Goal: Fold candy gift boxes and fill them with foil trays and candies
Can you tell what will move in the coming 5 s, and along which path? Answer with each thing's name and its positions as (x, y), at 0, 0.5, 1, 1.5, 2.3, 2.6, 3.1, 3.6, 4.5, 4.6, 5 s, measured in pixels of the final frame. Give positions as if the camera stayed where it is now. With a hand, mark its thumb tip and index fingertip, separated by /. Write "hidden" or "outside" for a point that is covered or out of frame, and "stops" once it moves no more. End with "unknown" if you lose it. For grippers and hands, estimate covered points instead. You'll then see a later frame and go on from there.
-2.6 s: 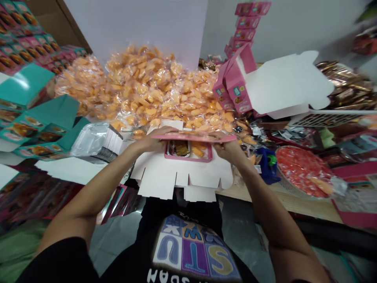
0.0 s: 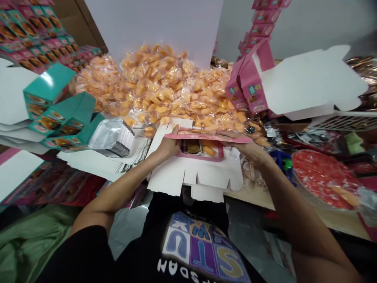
pink candy gift box: (201, 145) (201, 149) (197, 149) (198, 147) (197, 146) (195, 146) (219, 157) (223, 159) (220, 157) stops
left hand: (181, 141)/(184, 127) (182, 166)/(188, 144) (185, 144)/(180, 132) (187, 146)/(181, 134) (173, 137)/(177, 132) (178, 136)/(177, 137) (218, 152)/(220, 145) (225, 159)/(228, 152) (228, 161)/(233, 158) (229, 162)/(233, 160) (232, 163)/(234, 159)
right hand: (221, 142)/(213, 135) (221, 168)/(211, 147) (231, 137)/(226, 130) (229, 141)/(227, 145) (223, 151)/(219, 145) (219, 151)/(207, 142) (274, 160)/(263, 153) (287, 179)/(289, 180) (257, 179)/(250, 167) (242, 167)/(240, 148) (234, 162)/(247, 146)

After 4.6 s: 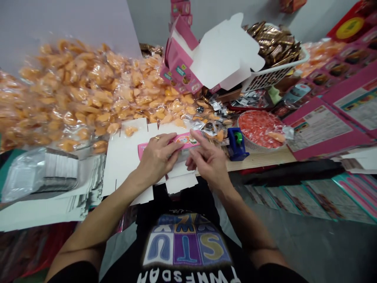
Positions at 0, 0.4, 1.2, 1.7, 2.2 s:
left hand: (179, 150)/(184, 146) (182, 150)/(185, 145) (187, 145)/(184, 144) (184, 145)/(184, 144) (151, 157)/(156, 148)
right hand: (187, 152)/(185, 133) (182, 149)/(193, 128) (247, 150)/(244, 151) (242, 151)/(248, 157) (214, 159)/(212, 158)

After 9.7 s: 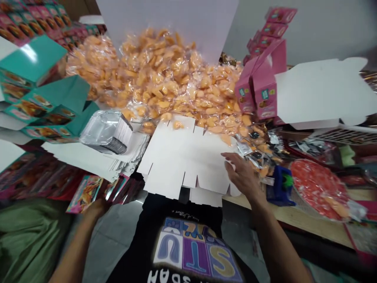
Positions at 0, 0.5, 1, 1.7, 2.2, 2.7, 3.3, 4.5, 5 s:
pink candy gift box: (274, 88) (274, 88) (274, 88) (280, 99) (203, 148) (209, 138) (220, 139) stops
wrapped wooden stick: hidden hidden hidden hidden hidden hidden (267, 153) (190, 150) (190, 150)
left hand: (116, 199)/(111, 202) (160, 153)/(153, 149) unknown
right hand: (222, 162)/(216, 155) (206, 149)/(205, 139) (208, 153)/(206, 141) (236, 115)/(233, 110) (218, 165)/(213, 166) (255, 180)/(253, 176) (322, 162)/(316, 161) (303, 172)/(303, 169) (319, 177)/(322, 176)

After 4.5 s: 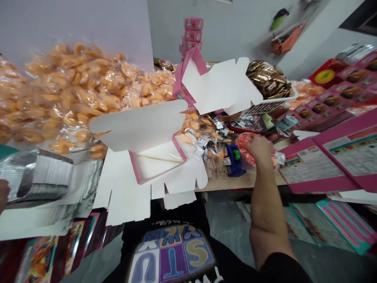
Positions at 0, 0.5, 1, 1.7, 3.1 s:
foil tray: hidden hidden (147, 157) (158, 152) (158, 154)
right hand: (244, 145)/(244, 142) (255, 144)/(256, 143) (255, 142)/(256, 144) (264, 137)/(263, 141) (229, 124)/(232, 130)

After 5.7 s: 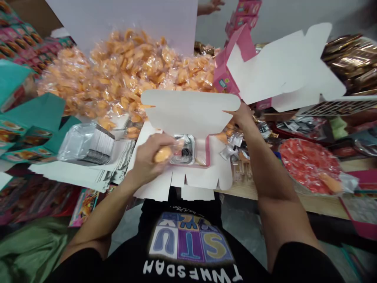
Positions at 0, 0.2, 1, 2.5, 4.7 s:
wrapped orange candy: (163, 154) (190, 143) (165, 132) (176, 149) (177, 148)
wrapped orange candy: hidden hidden (202, 145) (182, 131) (175, 139)
left hand: (174, 146)/(171, 142) (200, 142)/(198, 140) (160, 134)/(160, 124) (171, 151)/(172, 149) (177, 164)/(182, 159)

